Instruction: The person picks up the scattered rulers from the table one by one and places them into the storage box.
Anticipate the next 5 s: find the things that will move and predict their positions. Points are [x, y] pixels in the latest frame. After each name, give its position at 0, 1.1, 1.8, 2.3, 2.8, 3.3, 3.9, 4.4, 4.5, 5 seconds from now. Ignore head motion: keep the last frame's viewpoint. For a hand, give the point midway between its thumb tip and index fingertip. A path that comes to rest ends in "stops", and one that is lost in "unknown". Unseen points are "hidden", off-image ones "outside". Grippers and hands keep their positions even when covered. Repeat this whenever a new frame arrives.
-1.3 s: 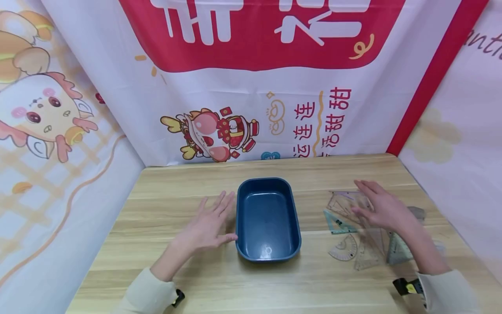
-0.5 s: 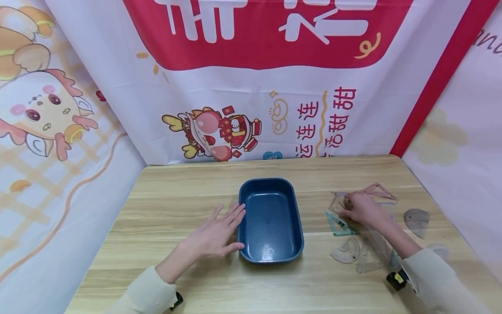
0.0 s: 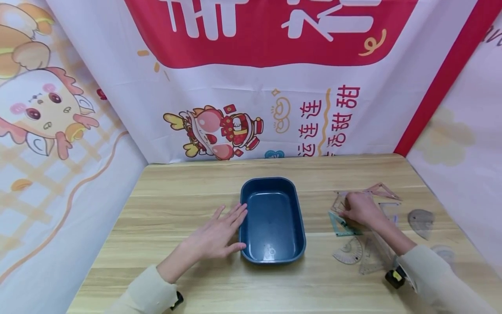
clear brownish triangle ruler: [342, 206] [340, 205] [333, 204] [325, 201] [307, 197] [289, 196] [277, 199] [266, 200] [264, 202] [264, 211]
right hand: [339, 212] [342, 201] [332, 201] [322, 197] [304, 194] [285, 192] [272, 193] [260, 195] [258, 196] [257, 203]

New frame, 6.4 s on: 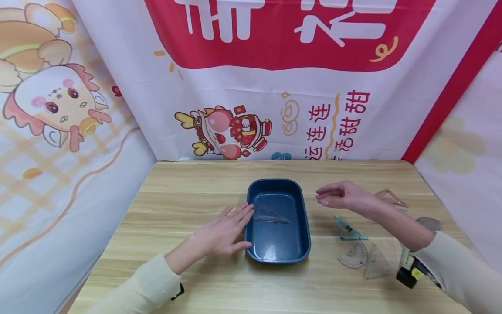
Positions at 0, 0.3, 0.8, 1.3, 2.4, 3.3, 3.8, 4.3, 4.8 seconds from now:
teal triangle ruler: [347, 231] [347, 231] [347, 231] [344, 227] [342, 227] [340, 222] [339, 220] [337, 214] [329, 211]
right hand: [314, 196] [327, 201] [334, 213] [338, 228] [337, 230] [340, 218] [340, 217] [335, 212] [325, 206]

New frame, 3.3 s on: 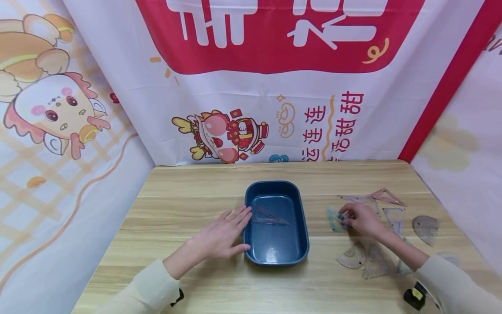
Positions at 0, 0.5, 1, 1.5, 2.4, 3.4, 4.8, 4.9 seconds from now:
teal triangle ruler: [336, 222] [334, 219] [332, 214] [324, 211] [297, 201] [275, 195] [266, 205] [267, 204]
right hand: [338, 218] [338, 218] [333, 212] [322, 207] [297, 198] [276, 193] [265, 195] [265, 194]

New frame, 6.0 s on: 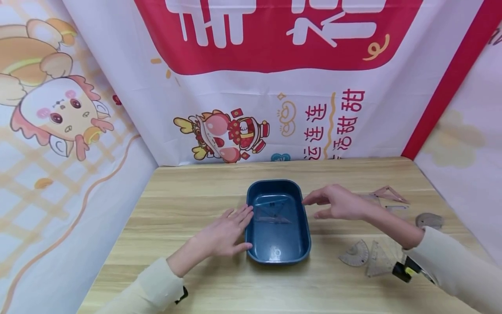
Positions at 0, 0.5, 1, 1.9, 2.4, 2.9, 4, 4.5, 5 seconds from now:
clear pinkish protractor: [355, 255] [355, 255] [355, 255] [351, 253] [350, 254] [346, 244] [340, 211] [335, 208] [323, 204]
right hand: [302, 210] [322, 224] [339, 247] [347, 256] [348, 256] [340, 244] [333, 211] [326, 207] [317, 203]

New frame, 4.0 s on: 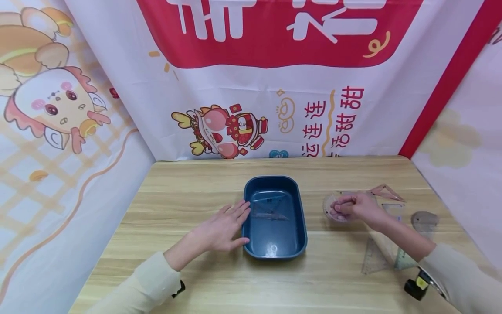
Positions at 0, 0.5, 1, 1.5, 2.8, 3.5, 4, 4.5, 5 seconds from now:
clear pinkish protractor: [336, 208] [332, 204] [320, 200] [314, 197] [287, 193] [278, 198] [272, 204] [273, 209] [273, 210]
right hand: [330, 207] [323, 203] [314, 200] [306, 196] [280, 195] [272, 198] [264, 202] [267, 205] [269, 194]

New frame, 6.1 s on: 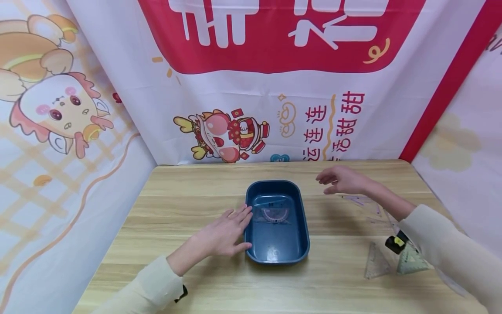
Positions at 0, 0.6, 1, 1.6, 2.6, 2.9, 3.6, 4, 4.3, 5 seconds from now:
clear purple triangle ruler: [362, 201] [362, 201] [357, 200] [354, 201] [358, 193] [351, 191] [339, 195] [336, 197] [333, 196] [325, 195]
right hand: [315, 185] [343, 193] [354, 201] [353, 204] [343, 189] [342, 185] [329, 186] [322, 190] [320, 190] [316, 189]

